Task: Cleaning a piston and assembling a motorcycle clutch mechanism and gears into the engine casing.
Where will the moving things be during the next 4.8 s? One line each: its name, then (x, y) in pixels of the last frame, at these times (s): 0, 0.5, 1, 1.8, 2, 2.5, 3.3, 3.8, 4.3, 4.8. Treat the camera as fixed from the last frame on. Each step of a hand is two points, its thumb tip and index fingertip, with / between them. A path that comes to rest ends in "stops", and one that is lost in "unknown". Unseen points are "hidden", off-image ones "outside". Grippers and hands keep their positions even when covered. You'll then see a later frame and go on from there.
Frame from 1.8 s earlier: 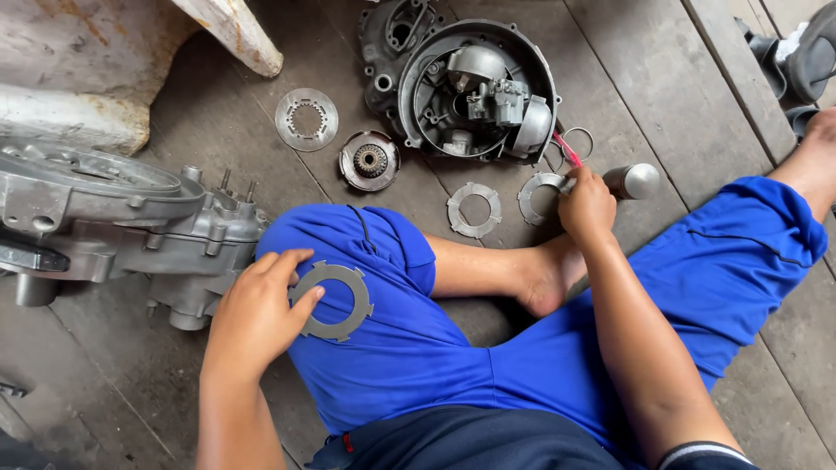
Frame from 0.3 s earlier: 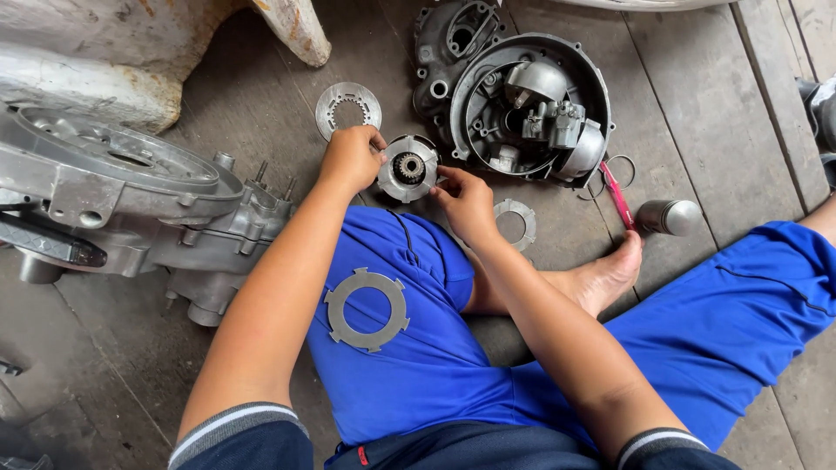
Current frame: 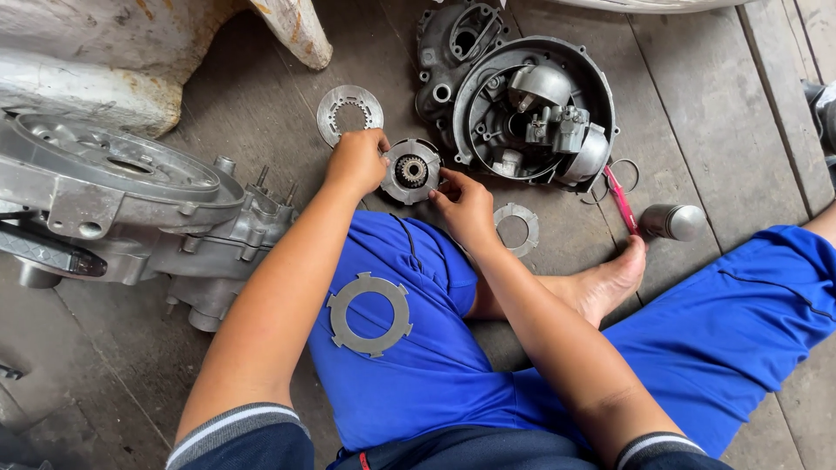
round clutch basket with center gear: (411, 171) (415, 173) (413, 171) (487, 217) (505, 226) (550, 224) (542, 226) (553, 226) stops
thin tabbed steel clutch plate: (410, 171) (415, 174) (413, 172) (487, 217) (505, 226) hidden hidden hidden hidden hidden
thin tabbed steel clutch plate: (513, 230) (513, 230) (511, 231) (557, 230) (579, 242) (563, 237) (544, 226) (556, 227) (554, 234) (554, 234)
dark gray tabbed clutch plate: (370, 315) (370, 315) (370, 315) (370, 315) (370, 315) (370, 315) (370, 315) (370, 315) (367, 333) (459, 337)
left hand: (384, 164)/(383, 156) (388, 166)/(380, 156) (385, 173)/(381, 162) (458, 231)/(465, 198) (485, 238)/(480, 211) (531, 214)/(520, 217) (520, 236)/(508, 232) (554, 247)/(545, 210) (405, 375)/(370, 302) (471, 369)/(475, 294)
right hand: (433, 195)/(442, 173) (436, 202)/(449, 178) (507, 229)/(515, 215) (590, 229)/(590, 222) (611, 244)/(611, 237) (599, 241)/(600, 236) (563, 229)/(575, 218) (568, 246)/(588, 216) (601, 248)/(620, 220) (575, 290)/(576, 264)

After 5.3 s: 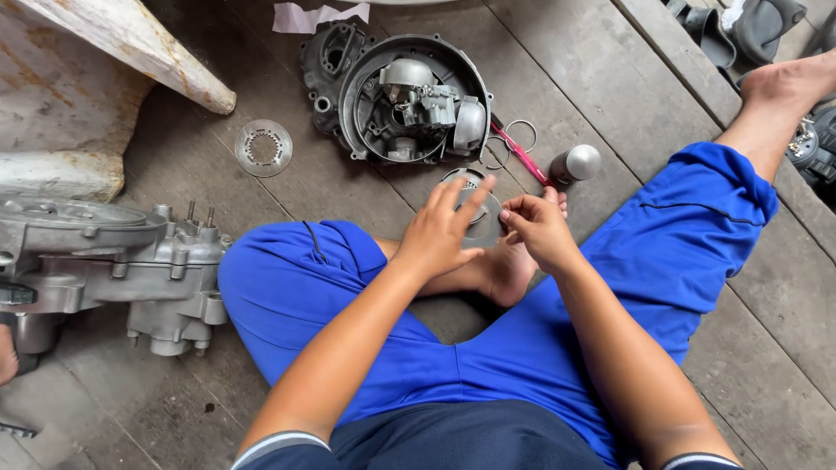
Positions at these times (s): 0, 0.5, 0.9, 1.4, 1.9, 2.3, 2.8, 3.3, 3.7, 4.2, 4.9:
round clutch basket with center gear: (464, 193) (464, 193) (467, 192) (466, 191) (467, 192) (468, 190) (470, 190) (472, 190) (471, 194) (470, 198) (479, 222)
dark gray tabbed clutch plate: (470, 210) (468, 194) (468, 193) (467, 193) (468, 194) (469, 191) (471, 192) (472, 191) (471, 195) (471, 199) hidden
left hand: (476, 250)/(484, 177) (457, 220)/(441, 198) (457, 218)/(442, 201) (456, 229)/(446, 203) (453, 230)/(446, 203) (453, 228)/(442, 193) (466, 221)/(450, 176) (462, 209)/(445, 174) (454, 194)/(442, 185) (451, 192)/(442, 190) (458, 217)/(456, 203)
right hand: (502, 214)/(500, 209) (501, 191)/(498, 190) (494, 187)/(495, 179) (490, 188)/(497, 174) (492, 189)/(498, 184) (498, 188)/(501, 182) (504, 189)/(500, 182) (500, 194)/(502, 185) (494, 192)/(502, 187) (485, 187)/(499, 183) (505, 215)/(509, 224)

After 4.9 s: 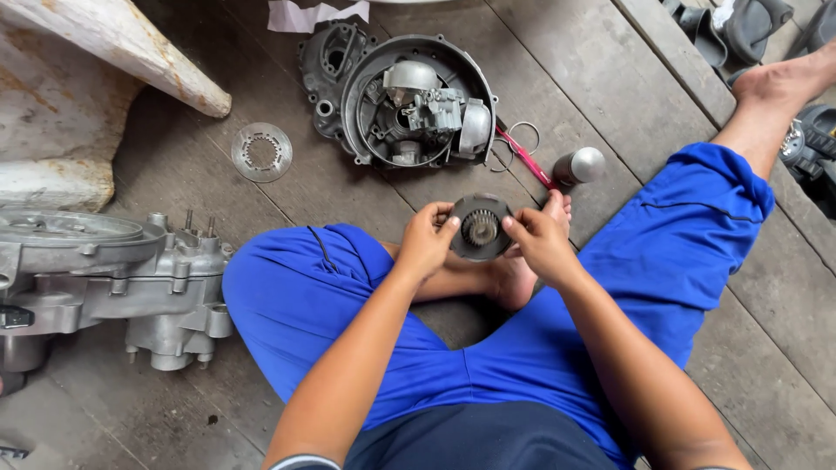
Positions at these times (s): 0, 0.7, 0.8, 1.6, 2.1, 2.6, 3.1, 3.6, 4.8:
round clutch basket with center gear: (481, 228) (487, 292) (485, 290) (466, 258) (471, 257) (482, 263) (481, 262) (479, 261) (474, 257)
left hand: (459, 224)/(456, 210) (479, 293)/(477, 278) (475, 285)/(475, 276) (452, 256)/(457, 257) (467, 273)/(461, 248) (469, 298)/(467, 254) (472, 297)/(467, 253) (473, 291)/(467, 253) (468, 280)/(463, 252)
right hand: (506, 221)/(509, 230) (498, 286)/(493, 264) (497, 279)/(491, 258) (464, 277)/(484, 253) (470, 275)/(493, 259) (504, 258)/(477, 287) (503, 269)/(476, 270) (504, 266)/(485, 284) (472, 278)/(483, 264)

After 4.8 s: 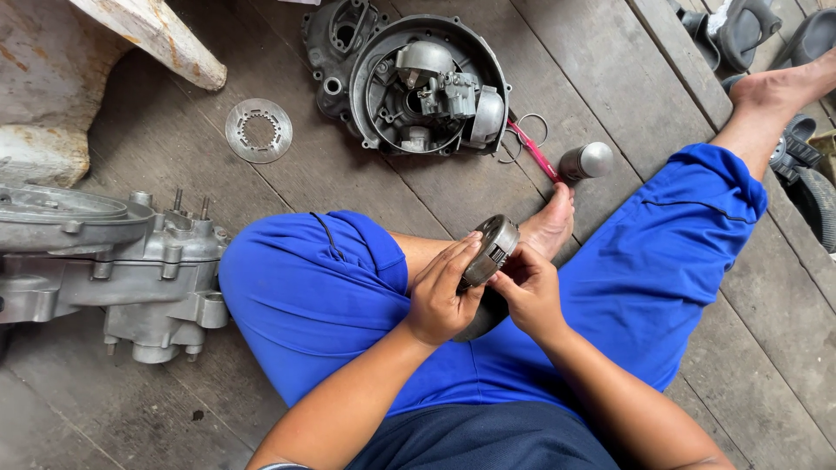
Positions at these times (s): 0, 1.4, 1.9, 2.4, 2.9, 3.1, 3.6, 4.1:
right hand: (480, 273)/(492, 258) (478, 281)/(510, 259) (484, 268)/(502, 254) (498, 265)/(492, 263) (490, 263)/(498, 257) (522, 244)/(496, 268) (477, 271)/(500, 254) (501, 264)/(498, 261)

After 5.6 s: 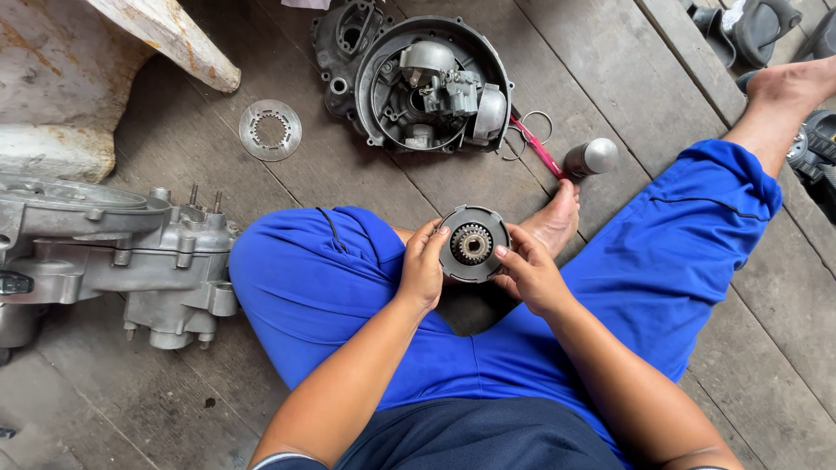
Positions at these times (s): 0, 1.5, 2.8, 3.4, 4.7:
round clutch basket with center gear: (472, 244) (466, 263) (471, 265) (469, 266) (480, 244)
left hand: (444, 229)/(455, 222) (432, 233)/(485, 219) (444, 234)/(490, 224) (446, 243)/(486, 220) (462, 232)/(465, 221)
right hand: (496, 247)/(490, 225) (463, 290)/(478, 244) (476, 279)/(478, 250) (471, 283)/(480, 251) (504, 242)/(496, 224)

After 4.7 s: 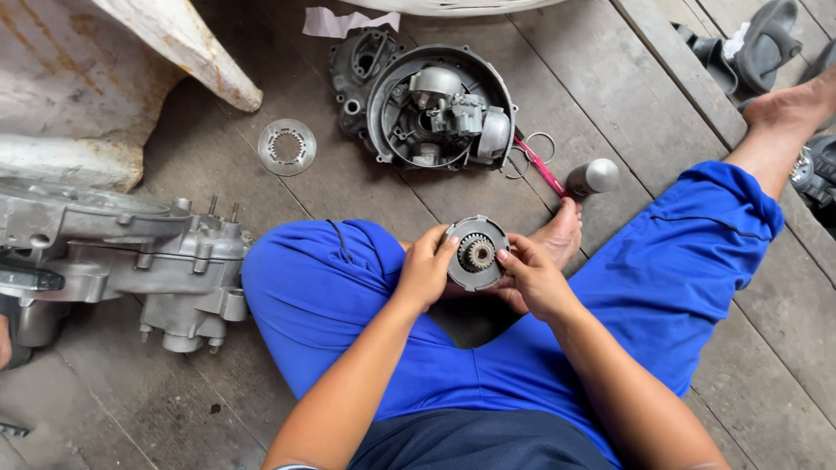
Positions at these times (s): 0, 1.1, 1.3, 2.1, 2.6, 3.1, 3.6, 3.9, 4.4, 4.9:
round clutch basket with center gear: (475, 253) (480, 228) (460, 228) (435, 252) (496, 231) (490, 246) (494, 240) (499, 236) (499, 242) (422, 216)
left hand: (457, 242)/(461, 231) (451, 207)/(458, 203) (448, 192)/(475, 191) (399, 207)/(474, 187) (463, 218)/(456, 171) (503, 260)/(489, 227) (515, 254)/(503, 219) (512, 255)/(506, 217) (476, 245)/(470, 222) (406, 209)/(401, 192)
right hand: (498, 252)/(492, 235) (506, 238)/(511, 209) (460, 267)/(466, 226) (406, 287)/(430, 205) (560, 215)/(551, 190) (532, 223)/(473, 212) (551, 210)/(474, 199) (574, 212)/(553, 183) (545, 224)/(538, 200) (497, 217)/(490, 202)

